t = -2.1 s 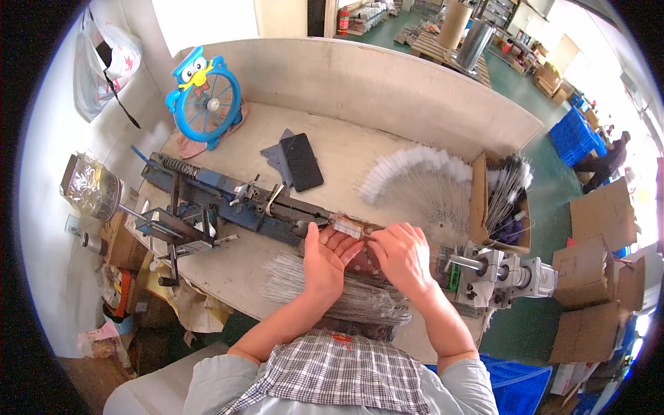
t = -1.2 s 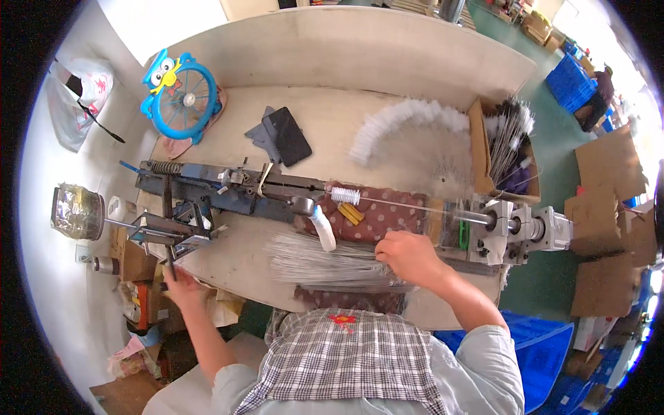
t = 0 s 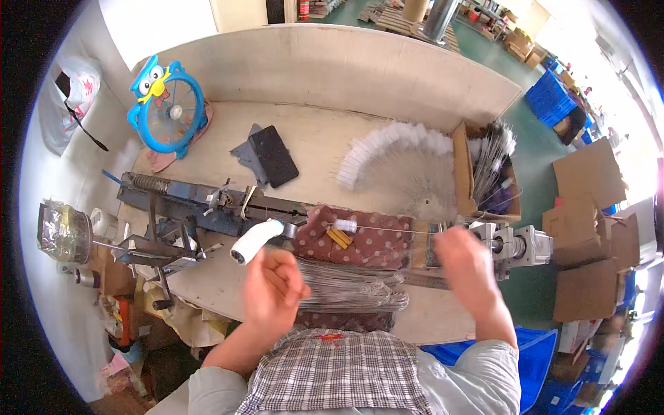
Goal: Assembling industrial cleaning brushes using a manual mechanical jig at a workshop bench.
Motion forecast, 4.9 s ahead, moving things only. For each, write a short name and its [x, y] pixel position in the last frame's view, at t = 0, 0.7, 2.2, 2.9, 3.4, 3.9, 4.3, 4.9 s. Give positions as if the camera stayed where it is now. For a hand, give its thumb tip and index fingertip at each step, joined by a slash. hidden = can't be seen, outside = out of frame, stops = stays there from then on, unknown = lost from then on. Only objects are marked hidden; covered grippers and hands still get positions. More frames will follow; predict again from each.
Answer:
brass bristle holder: [338, 238] [338, 238] [338, 232] [340, 240] [351, 252] [384, 227] [339, 203] [336, 218]
white clamp lever handle: [255, 241] [255, 241] [310, 246] [306, 250] [306, 250] [306, 250] hidden hidden
wire brush stem: hidden [418, 212] [367, 225] stops
tuft of white bristles: hidden hidden hidden [204, 249] [266, 253] [367, 222] [324, 215] [326, 218]
left hand: [265, 245]/[294, 259] [416, 216]/[418, 206] [324, 248]/[321, 248] [201, 249]/[213, 253] [260, 257]/[266, 261] [362, 231]/[369, 232] [323, 223]/[331, 225] [305, 217]/[332, 218]
right hand: [448, 256]/[442, 247] [438, 218]/[438, 211] [344, 249]/[342, 236] [349, 247]/[349, 237] [367, 255]/[366, 243] [392, 234]/[388, 223] [353, 211]/[354, 207] [335, 228]/[335, 211]

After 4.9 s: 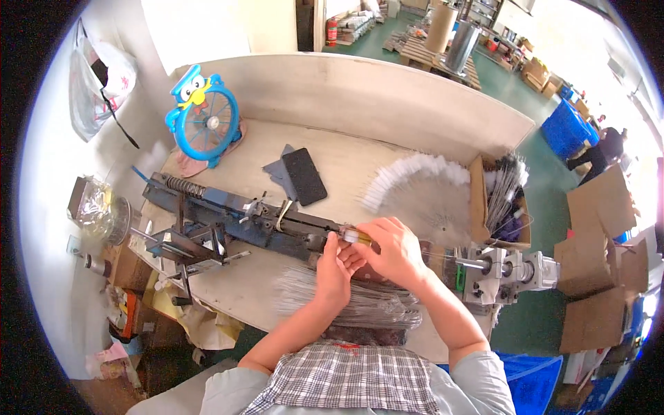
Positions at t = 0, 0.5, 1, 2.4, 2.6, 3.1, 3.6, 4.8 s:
brass bristle holder: [360, 237] [349, 230] [347, 231] [349, 231] [350, 230] [350, 230] [355, 236] [354, 248]
tuft of white bristles: [350, 237] [341, 234] [342, 236] [346, 235] [348, 235] [349, 235] [350, 241] [365, 240]
left hand: [331, 235]/[355, 237] [344, 240]/[350, 237] [346, 242]/[350, 237] [347, 240]/[352, 236] [343, 240]/[349, 236] [347, 241]/[351, 233] [313, 238]/[350, 236] [226, 283]/[233, 280]
right hand: [359, 246]/[359, 231] [360, 247]/[359, 235] [364, 251]/[360, 236] [365, 248]/[363, 234] [362, 248]/[361, 235] [366, 248]/[363, 234] [381, 257]/[381, 250] [403, 294]/[399, 287]

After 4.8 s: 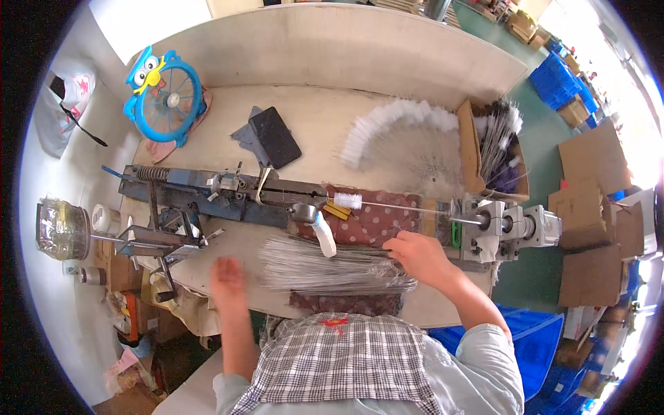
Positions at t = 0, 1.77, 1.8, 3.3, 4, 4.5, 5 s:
brass bristle holder: [336, 210] hidden hidden [343, 224] [360, 201] [381, 202] [333, 197]
tuft of white bristles: hidden hidden hidden hidden [289, 236] [363, 199] [327, 199]
left hand: [211, 265]/[218, 260] [360, 247]/[359, 236] [347, 248]/[346, 238] [230, 237]/[237, 240] [280, 240]/[287, 243] [359, 209]/[365, 211] [325, 203]/[334, 208]
right hand: [395, 257]/[390, 249] [343, 214]/[345, 210] [337, 211]/[341, 207] [350, 226]/[351, 220] [375, 205]/[371, 195] [393, 206]/[389, 200] [342, 197]/[344, 193]

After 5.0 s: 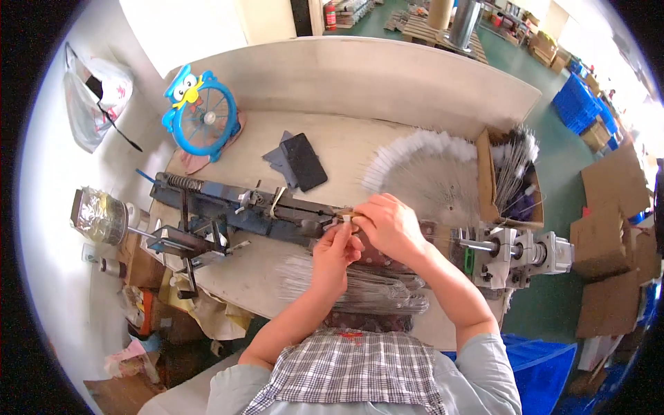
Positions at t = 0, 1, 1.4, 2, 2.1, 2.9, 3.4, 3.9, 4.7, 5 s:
brass bristle holder: [353, 218] [345, 214] [346, 216] [351, 213] [352, 213] [349, 212] [348, 213] [352, 212] [363, 231] [350, 230]
tuft of white bristles: [347, 219] [338, 217] [341, 219] [339, 220] [340, 220] [337, 220] [337, 220] [346, 219] [364, 221] [364, 221]
left hand: [345, 223]/[353, 228] [341, 222]/[349, 219] [347, 224]/[351, 220] [348, 225]/[352, 220] [349, 225]/[352, 220] [343, 224]/[349, 221] [343, 222]/[349, 220] [346, 223]/[351, 218] [318, 243]/[334, 235] [194, 276]/[206, 276]
right hand: [361, 218]/[363, 214] [357, 229]/[354, 216] [363, 230]/[360, 218] [368, 232]/[364, 219] [367, 232]/[363, 219] [360, 231]/[358, 217] [359, 230]/[354, 218] [365, 232]/[365, 215] [387, 247]/[386, 238] [394, 284]/[394, 273]

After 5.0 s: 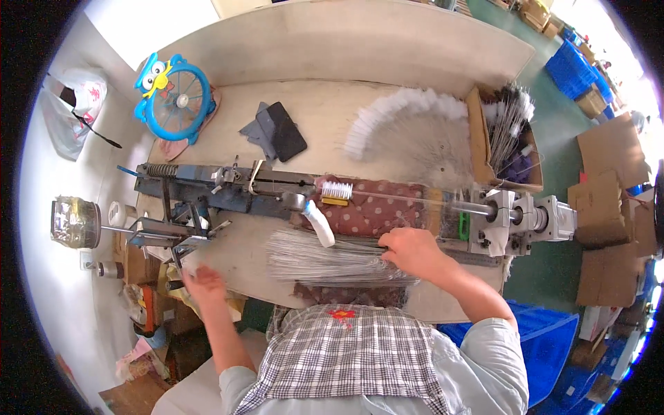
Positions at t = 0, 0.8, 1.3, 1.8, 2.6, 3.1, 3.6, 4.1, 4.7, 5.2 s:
brass bristle holder: [334, 201] [334, 201] [334, 201] [334, 201] hidden hidden [325, 200] [333, 217] [359, 188] [379, 194]
white clamp lever handle: [320, 224] [326, 226] [249, 214] [249, 214] [259, 219] [316, 222] [305, 215] stops
wire brush stem: [384, 195] [384, 195] [384, 195] [428, 87] hidden hidden hidden hidden hidden hidden
wire brush stem: hidden hidden hidden [432, 191] [386, 197] [396, 197] [378, 194] stops
tuft of white bristles: [336, 190] [336, 190] [336, 190] [410, 52] hidden hidden hidden hidden hidden hidden
tuft of white bristles: hidden hidden hidden hidden hidden hidden hidden [218, 231] [320, 217] [364, 192]
left hand: [186, 265]/[197, 264] [314, 222]/[320, 219] [268, 219]/[295, 230] [420, 197]/[422, 187] [277, 216]/[298, 226] [329, 216]/[324, 227] [323, 225]/[313, 221] [215, 234]/[224, 236] [310, 226]/[315, 227] [362, 199]/[367, 196]
right hand: [385, 255]/[384, 243] [407, 249]/[399, 240] [472, 220]/[463, 207] [454, 176]/[452, 165] [316, 193]/[322, 190] [325, 194]/[329, 190] [337, 205]/[335, 198] [339, 222]/[345, 214] [371, 194]/[373, 183] [394, 196]/[395, 186]

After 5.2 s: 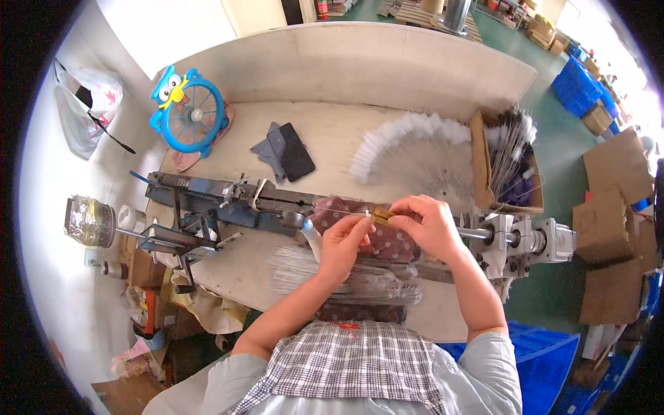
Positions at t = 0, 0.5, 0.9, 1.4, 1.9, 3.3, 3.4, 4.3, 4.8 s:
brass bristle holder: [382, 217] [353, 198] [346, 213] [342, 211] [340, 203] [338, 204] [337, 203] [344, 209] [343, 220]
tuft of white bristles: [367, 214] [331, 208] [327, 210] [328, 209] [329, 211] [327, 210] [327, 210] [331, 215] [339, 211]
left hand: [366, 221]/[370, 218] [333, 217]/[338, 217] [327, 215]/[342, 222] [320, 213]/[332, 212] [334, 215]/[337, 213] [331, 216]/[337, 213] [330, 216]/[336, 212] [307, 216]/[332, 209] [304, 240]/[311, 231]
right hand: [395, 219]/[397, 209] [363, 204]/[370, 196] [344, 209]/[347, 206] [337, 218]/[336, 201] [352, 220]/[348, 210] [349, 223]/[346, 209] [348, 223]/[345, 209] [364, 227]/[364, 221] [371, 247]/[370, 239]

